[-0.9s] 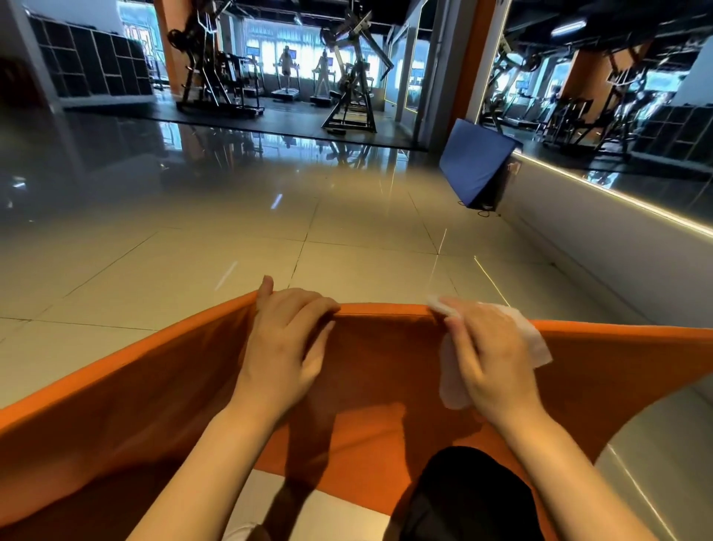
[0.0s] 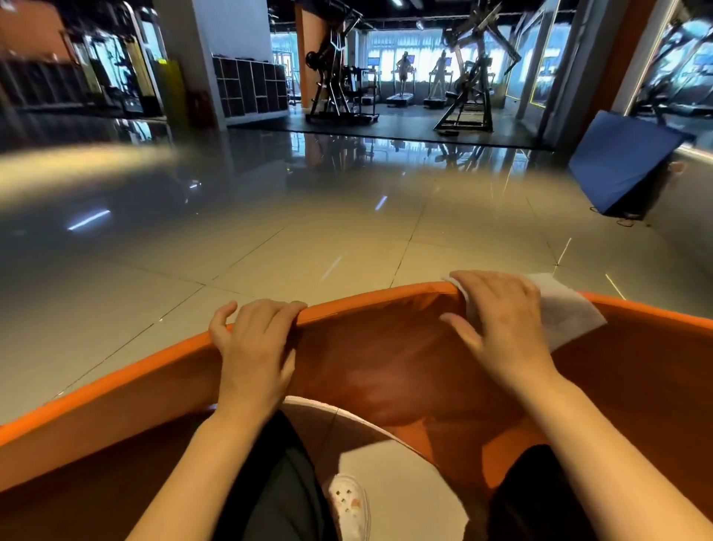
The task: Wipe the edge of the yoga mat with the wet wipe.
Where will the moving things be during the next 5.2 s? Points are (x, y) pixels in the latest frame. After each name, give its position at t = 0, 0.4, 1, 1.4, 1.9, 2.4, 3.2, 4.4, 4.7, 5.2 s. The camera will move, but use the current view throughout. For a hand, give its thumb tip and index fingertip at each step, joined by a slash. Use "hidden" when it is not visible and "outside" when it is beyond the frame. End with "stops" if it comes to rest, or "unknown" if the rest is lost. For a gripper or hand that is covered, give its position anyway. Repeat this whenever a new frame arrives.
orange yoga mat: (379, 357) (474, 230) (553, 305) (505, 316) (431, 316) (530, 283) (521, 326) (551, 338) (544, 336) (535, 321)
white wet wipe: (551, 310) outside outside (590, 349) (594, 327) outside (628, 362) (677, 395) (675, 383) (638, 391)
left hand: (285, 344)/(298, 303) (405, 147)/(409, 141) (503, 300)/(517, 285) (498, 319)/(513, 309) (377, 366)/(378, 305) (429, 289)/(443, 272) (477, 361)/(496, 325) (507, 348)/(514, 335) (490, 359)/(496, 341) (464, 321)/(465, 307)
right hand: (447, 313)/(453, 279) (582, 162)/(587, 146) (632, 329)/(625, 311) (508, 332)/(509, 310) (521, 311)/(515, 295) (661, 307)/(655, 291) (562, 355)/(549, 334) (599, 368)/(587, 347) (610, 364)/(593, 348) (622, 351)/(614, 334)

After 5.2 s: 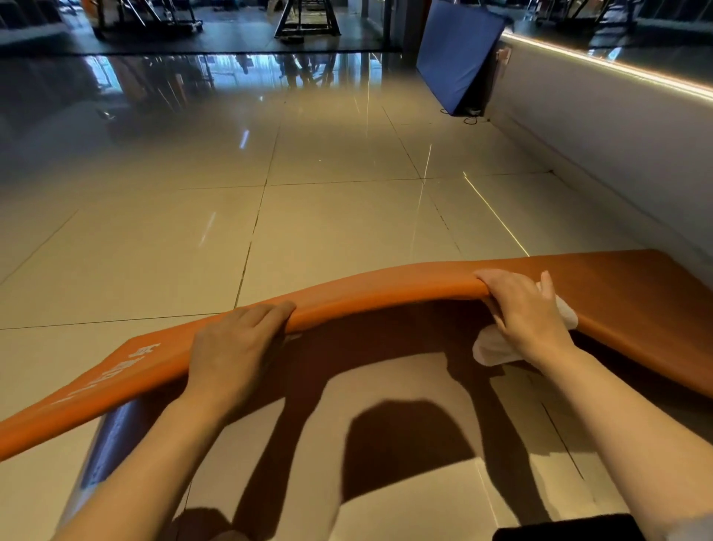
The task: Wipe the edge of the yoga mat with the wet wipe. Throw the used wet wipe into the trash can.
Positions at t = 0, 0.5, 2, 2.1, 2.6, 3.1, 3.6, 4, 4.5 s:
orange yoga mat: (390, 284) (375, 299) (369, 401) stops
white wet wipe: (507, 340) (543, 327) outside outside outside hidden hidden outside outside
left hand: (288, 330)/(287, 304) (289, 341)/(281, 322) outside/(379, 487) outside unknown
right hand: (486, 296)/(476, 275) (463, 320)/(457, 286) (378, 471)/(332, 441) (360, 534)/(322, 486) outside unknown

